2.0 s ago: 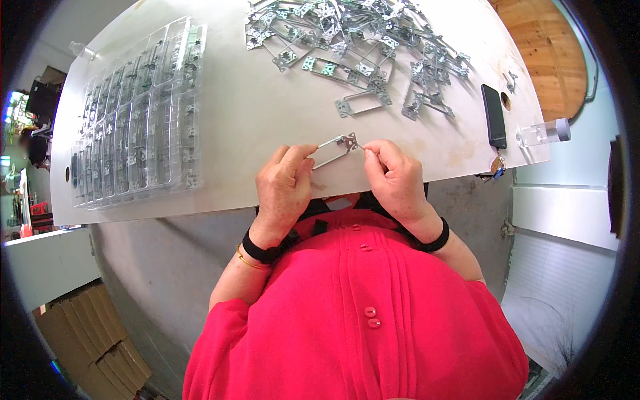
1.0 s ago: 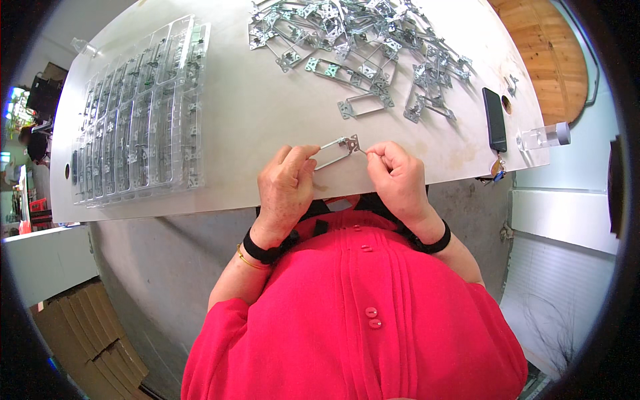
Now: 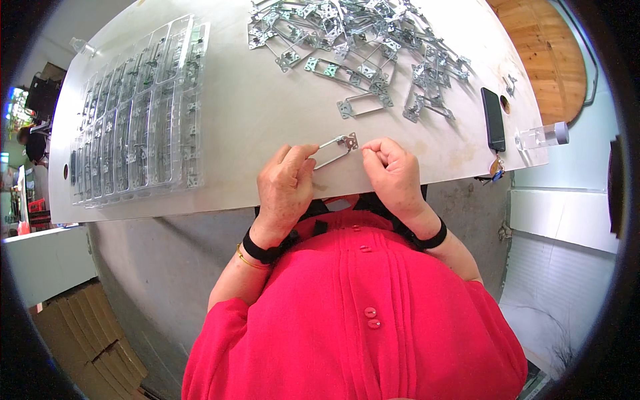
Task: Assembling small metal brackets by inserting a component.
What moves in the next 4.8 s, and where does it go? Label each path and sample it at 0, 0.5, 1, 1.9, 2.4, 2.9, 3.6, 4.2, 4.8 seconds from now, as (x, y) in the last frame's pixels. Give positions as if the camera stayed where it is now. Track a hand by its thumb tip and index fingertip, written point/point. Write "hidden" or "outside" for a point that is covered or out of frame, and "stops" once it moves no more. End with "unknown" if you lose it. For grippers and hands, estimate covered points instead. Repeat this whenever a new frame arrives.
rectangular metal bracket: (329, 152) (329, 152) (330, 152) (329, 149) (330, 148) (321, 153) (301, 144) (294, 130) (113, 163)
thin metal pin tool: (360, 149) (362, 149) (362, 150) (371, 140) (379, 133) (391, 131) (408, 125) (403, 132) (410, 129)
left hand: (308, 160)/(313, 148) (308, 160)/(313, 148) (307, 160)/(312, 148) (308, 158)/(309, 140) (314, 148)/(316, 138) (297, 160)/(307, 148) (307, 160)/(305, 154) (287, 158)/(281, 156) (125, 190)/(120, 190)
right hand: (367, 151)/(365, 153) (370, 155)/(369, 156) (369, 154)/(367, 154) (380, 146)/(378, 148) (389, 139)/(387, 142) (398, 135)/(395, 138) (418, 130)/(415, 131) (413, 133)/(410, 135) (420, 130)/(417, 133)

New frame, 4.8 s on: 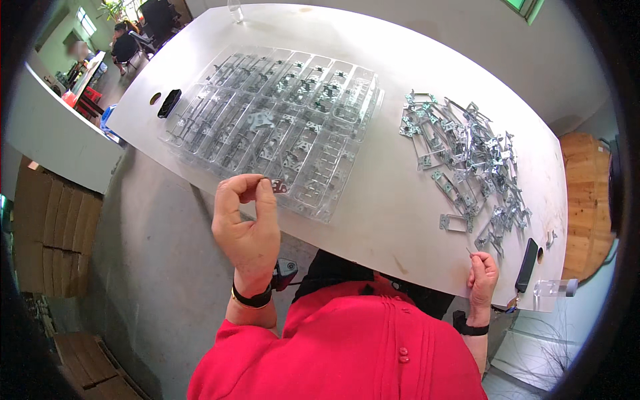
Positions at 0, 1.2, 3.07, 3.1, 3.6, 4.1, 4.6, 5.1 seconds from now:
thin metal pin tool: (469, 252) (469, 253) (471, 268) (472, 268) (468, 262) (456, 252) (477, 244) (474, 252)
rectangular metal bracket: hidden hidden (465, 223) (464, 226) (449, 241) (452, 254) (438, 251) (424, 245)
rectangular metal bracket: hidden hidden (470, 228) (469, 231) (458, 247) (457, 261) (474, 255) (479, 253)
left hand: (262, 183)/(258, 180) (308, 184)/(306, 184) (460, 212)/(457, 210) (458, 217)/(456, 216) (437, 247)/(440, 247) (431, 263)/(440, 265) (418, 256)/(427, 257) (403, 245)/(409, 242)
right hand: (475, 256)/(472, 257) (476, 258)/(472, 258) (476, 275)/(472, 273) (476, 275)/(472, 273) (473, 268)/(470, 266) (461, 257)/(461, 254) (480, 251)/(479, 247) (480, 259)/(479, 257)

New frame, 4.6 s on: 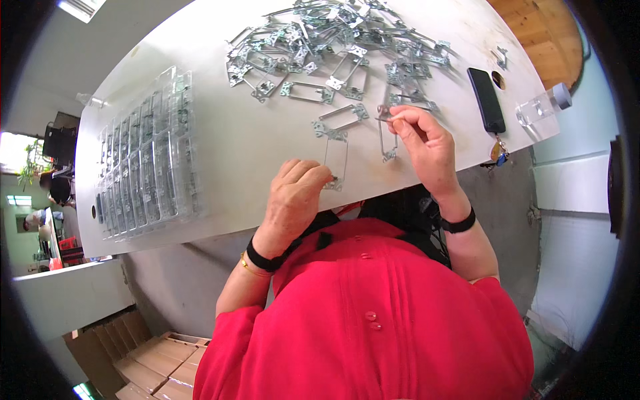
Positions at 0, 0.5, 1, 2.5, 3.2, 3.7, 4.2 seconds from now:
thin metal pin tool: (384, 120) (392, 130) (382, 150) (386, 151) (393, 148) (411, 251) hidden
rectangular metal bracket: (335, 160) (321, 164) (316, 161) (333, 175) (327, 180) stops
left hand: (320, 180)/(327, 175) (299, 179)/(302, 172) (306, 182)/(307, 168) (347, 198)/(343, 172) (279, 183)/(272, 187) (236, 329)/(227, 297) (254, 218)/(241, 205)
right hand: (395, 125)/(392, 121) (405, 132)/(403, 131) (393, 151)/(392, 151) (396, 152)/(394, 152) (403, 152)/(400, 150) (425, 249)/(425, 232) (438, 307)/(437, 305)

